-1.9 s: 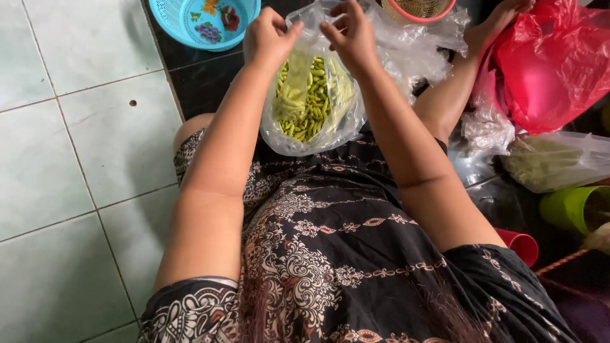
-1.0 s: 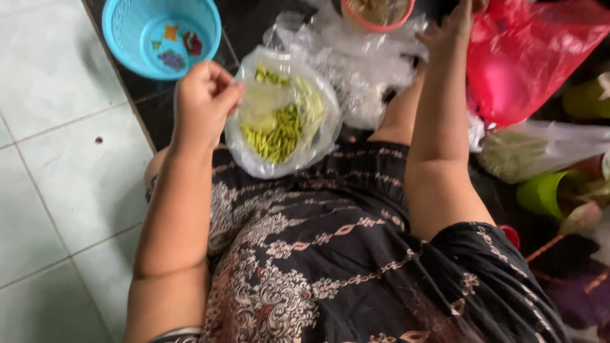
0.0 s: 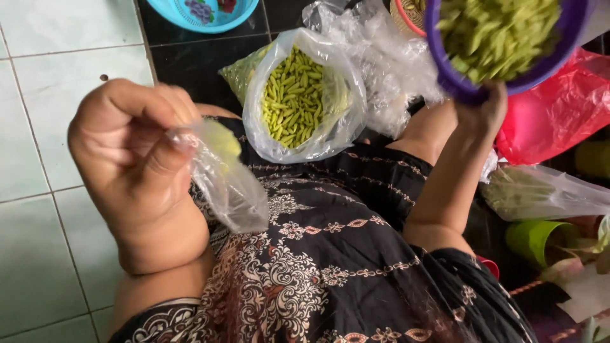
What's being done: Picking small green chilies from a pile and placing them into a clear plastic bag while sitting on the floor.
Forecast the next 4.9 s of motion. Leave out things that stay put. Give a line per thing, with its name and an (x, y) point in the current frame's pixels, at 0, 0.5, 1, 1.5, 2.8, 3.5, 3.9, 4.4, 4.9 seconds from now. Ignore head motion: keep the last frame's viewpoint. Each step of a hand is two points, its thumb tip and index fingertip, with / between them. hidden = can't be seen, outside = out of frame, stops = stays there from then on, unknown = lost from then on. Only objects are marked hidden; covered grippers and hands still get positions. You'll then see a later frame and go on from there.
purple plastic bowl: (505, 34) (387, 90) (368, 106) (363, 91) (348, 85) (342, 81) (346, 85) (337, 75) (335, 76)
large clear bag of green chilies: (303, 97) (303, 97) (286, 113) (291, 112) (295, 127) (291, 120) (292, 118) (295, 110) (296, 115)
small clear plastic bag: (225, 173) (221, 131) (203, 128) (208, 120) (230, 99) hidden hidden (229, 89) hidden
bowlful of green chilies: (500, 33) (379, 87) (365, 105) (359, 88) (328, 86) (316, 88) (311, 94) (298, 100) (293, 105)
left hand: (192, 135)/(171, 128) (236, 84)/(235, 76) (265, 114)/(258, 115) (277, 96)/(270, 109) (264, 83)/(259, 103) (265, 66)/(242, 72) (251, 53)/(247, 65) (257, 94)/(254, 99) (256, 85)/(239, 94)
right hand: (480, 83)/(490, 71) (402, 150)/(403, 123) (388, 154)/(398, 138) (369, 136)/(400, 107) (371, 126)/(409, 101) (362, 129)/(400, 106) (369, 133)/(405, 115) (360, 119)/(389, 108) (404, 115)/(416, 90)

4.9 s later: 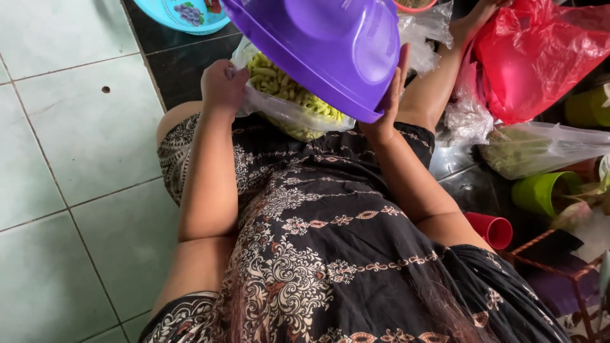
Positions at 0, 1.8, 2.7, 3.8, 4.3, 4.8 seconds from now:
large clear bag of green chilies: (289, 95) (295, 69) (293, 68) (326, 69) stops
small clear plastic bag: hidden (236, 106) (228, 100) (316, 17) (337, 88) (309, 65)
left hand: (244, 71)/(228, 82) (242, 80)/(233, 88) (224, 40)/(214, 54) outside (332, 68)/(339, 66) (328, 95)/(299, 45)
right hand: (397, 77)/(407, 48) (345, 81)/(342, 73) (367, 6)/(379, 5) (371, 72)/(370, 63) (321, 88)/(327, 79) (331, 56)/(339, 61)

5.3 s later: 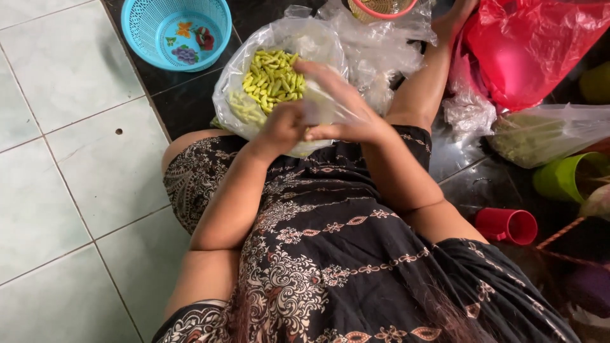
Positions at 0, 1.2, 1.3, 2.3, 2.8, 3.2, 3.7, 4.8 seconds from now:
small clear plastic bag: (321, 110) (312, 145) (315, 143) (294, 80) (305, 95) (305, 106) (309, 108) (302, 98)
left hand: (323, 123)/(309, 131) (324, 150)/(314, 150) (325, 147)/(315, 149) (292, 69)/(295, 63) (297, 107)/(304, 86) (279, 118)/(304, 91) (281, 118)/(312, 100) (324, 137)/(309, 104)
right hand: (308, 140)/(299, 65) (367, 141)/(378, 130) (381, 130)/(387, 123) (303, 73)/(302, 82) (304, 77)/(312, 75) (311, 82)/(311, 75) (294, 87)/(298, 84) (296, 95)/(303, 84)

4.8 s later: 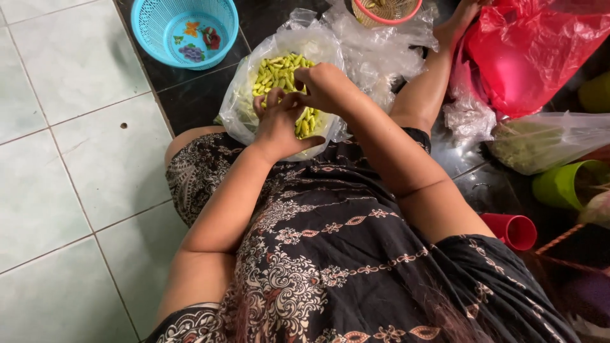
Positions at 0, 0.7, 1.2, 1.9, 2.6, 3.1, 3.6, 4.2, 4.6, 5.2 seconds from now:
small clear plastic bag: (301, 103) (301, 115) (303, 115) (302, 121) (325, 88) hidden hidden hidden hidden hidden
small clear plastic bag: hidden hidden hidden hidden hidden hidden (377, 68) (285, 101) (283, 85) (287, 99)
left hand: (323, 141)/(308, 109) (311, 138)/(307, 105) (309, 147)/(304, 97) (325, 142)/(308, 105) (235, 108)/(222, 89) (185, 121)/(180, 112) (198, 126)/(196, 117) (274, 92)/(282, 94) (220, 90)/(167, 91) (298, 111)/(295, 115)
right hand: (296, 99)/(303, 89) (305, 94)/(303, 83) (307, 89)/(301, 83) (295, 122)/(306, 77) (341, 59)/(338, 56) (512, 5)/(580, 30) (379, 51)/(375, 57) (332, 119)/(324, 107) (367, 84)/(376, 71) (331, 106)/(341, 84)

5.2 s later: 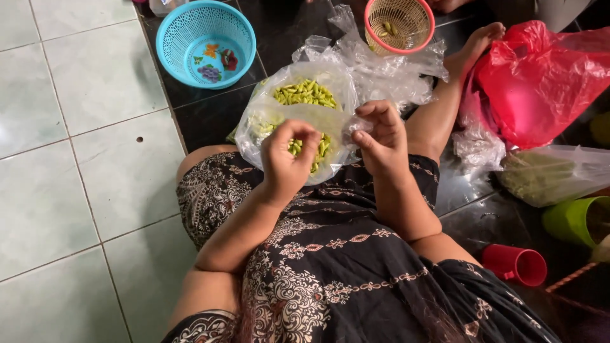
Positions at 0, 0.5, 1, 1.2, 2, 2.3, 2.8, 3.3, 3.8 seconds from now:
small clear plastic bag: (310, 121) (323, 131) (314, 127) (311, 128) (334, 88) (307, 125) (309, 119) (307, 125) (300, 116)
left hand: (319, 133)/(316, 137) (318, 139)/(314, 143) (304, 131)/(303, 130) (304, 129)/(303, 130) (287, 122)/(287, 121) (319, 132)/(292, 105) (295, 113)/(289, 116) (301, 112)/(297, 118) (275, 119)/(273, 117)
right hand: (351, 130)/(361, 110) (345, 123)/(349, 115) (335, 124)/(333, 117) (321, 129)/(323, 121) (318, 131)/(324, 111) (325, 129)/(325, 118) (343, 132)/(352, 124) (306, 141)/(314, 102) (325, 111)/(329, 93)

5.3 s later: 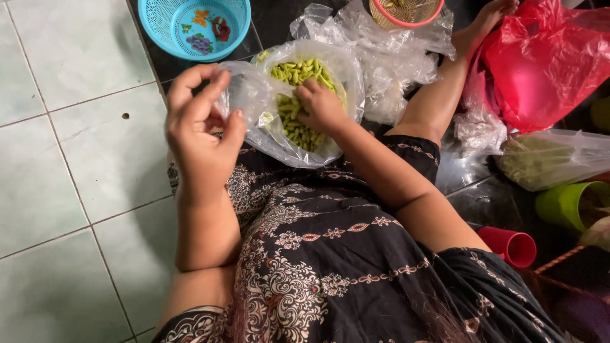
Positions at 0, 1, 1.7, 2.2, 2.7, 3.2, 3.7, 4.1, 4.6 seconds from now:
small clear plastic bag: (248, 95) (305, 77) (313, 79) (315, 75) (311, 77) (314, 73) (308, 72) (308, 70) (278, 70)
handful of green chilies: (303, 103) (330, 55) (332, 48) (344, 32) (345, 36) (355, 29) (357, 44) (309, 66) hidden
left hand: (235, 110)/(223, 74) (307, 85)/(300, 60) (319, 84)/(312, 68) (328, 78)/(322, 64) (316, 77)/(316, 56) (316, 71)/(312, 55) (297, 79)/(298, 50) (306, 83)/(302, 52) (275, 73)/(261, 42)
right hand: (300, 116)/(299, 95) (320, 54)/(327, 48) (322, 37)/(331, 32) (348, 7)/(356, 9) (349, 13)/(352, 10) (360, 8)/(365, 9) (354, 17)/(358, 24) (360, 12)/(333, 26) (296, 106)/(297, 69)

